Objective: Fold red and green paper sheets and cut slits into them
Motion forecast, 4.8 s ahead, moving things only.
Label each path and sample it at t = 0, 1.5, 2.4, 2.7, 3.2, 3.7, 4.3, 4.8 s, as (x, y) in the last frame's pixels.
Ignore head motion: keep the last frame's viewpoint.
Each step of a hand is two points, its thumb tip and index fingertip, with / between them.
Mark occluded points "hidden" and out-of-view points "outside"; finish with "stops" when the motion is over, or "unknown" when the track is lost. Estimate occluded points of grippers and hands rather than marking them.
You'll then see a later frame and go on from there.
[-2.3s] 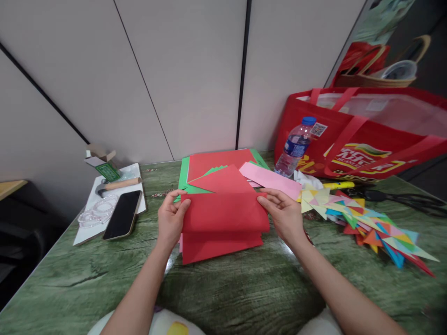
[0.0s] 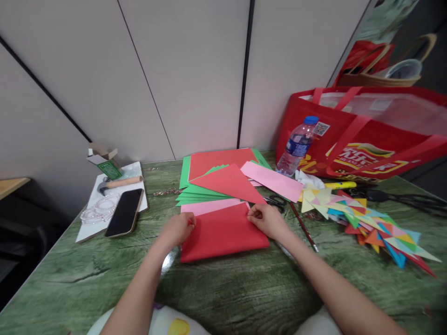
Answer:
left hand: (190, 227)/(194, 228) (209, 228)/(219, 222) (217, 235)/(219, 224) (225, 254)/(221, 223) (229, 269)/(220, 222) (229, 270)/(220, 221) (188, 277)/(215, 223) (181, 267)/(209, 221)
right hand: (250, 218)/(248, 218) (233, 227)/(236, 222) (228, 238)/(225, 234) (225, 246)/(227, 246) (230, 257)/(230, 259) (258, 258)/(261, 261) (268, 257)/(270, 261) (266, 217)/(265, 220)

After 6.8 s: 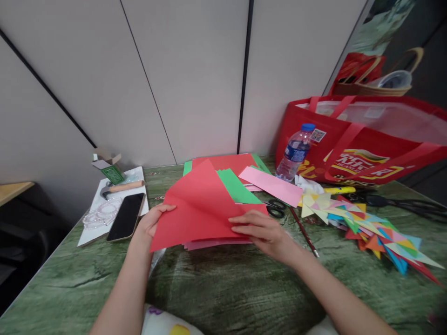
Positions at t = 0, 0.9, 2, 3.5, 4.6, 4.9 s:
red paper sheet with diagonal crease: (206, 210) (221, 203) (227, 207) (227, 216) (233, 216) (233, 217)
left hand: (178, 211)/(184, 204) (191, 211)/(194, 199) (202, 207)/(198, 197) (198, 205)/(195, 196) stops
right hand: (250, 231)/(232, 231) (251, 211)/(248, 215) (257, 208)/(264, 187) (256, 208)/(262, 189) (268, 201)/(270, 192) (269, 202)/(271, 194)

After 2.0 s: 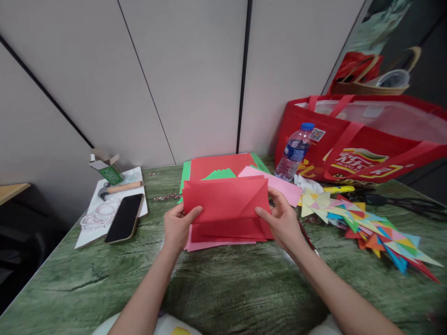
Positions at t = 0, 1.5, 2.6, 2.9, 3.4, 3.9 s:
red paper sheet with diagonal crease: (226, 207) (227, 217) (233, 217) stops
right hand: (257, 208)/(264, 187) (256, 208)/(262, 189) (268, 201)/(270, 192) stops

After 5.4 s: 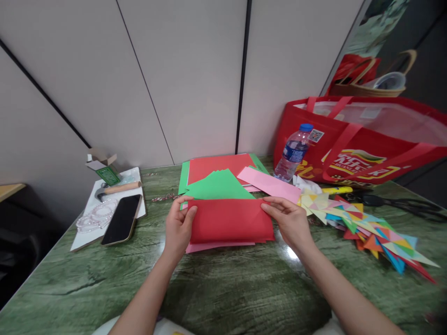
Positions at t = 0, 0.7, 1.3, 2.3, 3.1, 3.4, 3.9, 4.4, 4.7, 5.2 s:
red paper sheet with diagonal crease: (229, 221) (231, 220) (231, 222) (227, 227) (228, 229) (229, 230) (230, 230) (232, 230) (232, 232) (234, 233)
left hand: (197, 207)/(193, 200) (196, 206)/(193, 199) (198, 206)/(195, 202) (199, 220)/(201, 217) (210, 220)/(212, 221) (222, 227)/(220, 218) (230, 238)/(221, 221) (229, 247)/(221, 220) (230, 250)/(221, 218) (239, 252)/(220, 216)
right hand: (263, 206)/(265, 199) (264, 207)/(265, 198) (264, 205)/(263, 200) (257, 215)/(252, 213) (246, 219)/(236, 212) (237, 226)/(234, 225) (233, 232)/(234, 225) (232, 242)/(229, 233) (235, 248)/(232, 241) (257, 255)/(255, 248)

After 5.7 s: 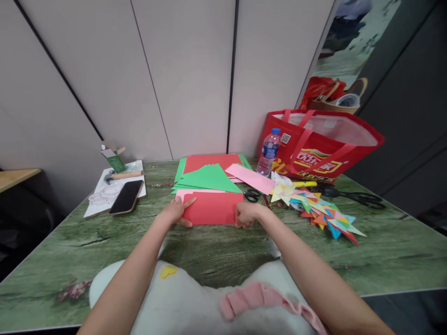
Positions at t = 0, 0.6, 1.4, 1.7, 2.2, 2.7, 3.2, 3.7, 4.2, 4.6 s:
red paper sheet with diagonal crease: (213, 208) (211, 206) (204, 200) stops
green paper sheet: (212, 181) (212, 181) (212, 181) (209, 179) (206, 171) (194, 200) (189, 203) (207, 199) (207, 200) (213, 209)
left hand: (191, 227)/(196, 200) (185, 228)/(186, 196) (206, 221)/(206, 201) (205, 207)/(201, 193) (162, 180)/(182, 179) (164, 179)/(189, 182) (160, 182)/(191, 183) (185, 190)/(189, 186) (189, 198)/(190, 190) (190, 204)/(194, 193)
right hand: (236, 228)/(236, 226) (240, 228)/(243, 211) (234, 192)/(234, 183) (237, 183)/(235, 181) (233, 189)/(230, 188) (219, 208)/(217, 200) (218, 208)/(215, 196) (231, 189)/(232, 184) (234, 194)/(229, 191) (231, 203)/(225, 195)

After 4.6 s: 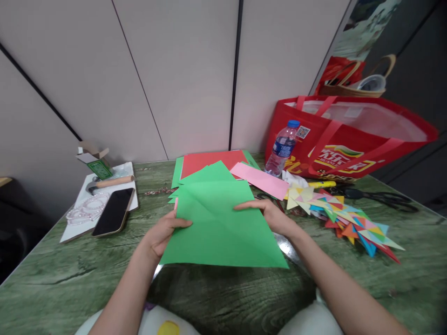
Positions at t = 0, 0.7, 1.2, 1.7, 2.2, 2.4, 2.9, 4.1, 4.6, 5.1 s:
green paper sheet: (220, 223) (212, 199) (215, 212) (214, 210) (217, 215) (216, 215) (218, 215) (217, 218) stops
left hand: (193, 224)/(197, 208) (172, 209)/(176, 183) (187, 203)/(187, 196) (190, 206)/(187, 201) (193, 207)/(185, 192) (192, 206)/(187, 200) (192, 207)/(191, 204) (190, 206)/(186, 204) stops
right hand: (245, 221)/(236, 209) (245, 205)/(243, 192) (241, 221)/(238, 204) (244, 216)/(240, 207) (245, 202)/(247, 193) (245, 201)/(244, 195) (245, 203)/(248, 193) (250, 205)/(251, 203) (251, 209)/(254, 209) (250, 210)/(251, 205)

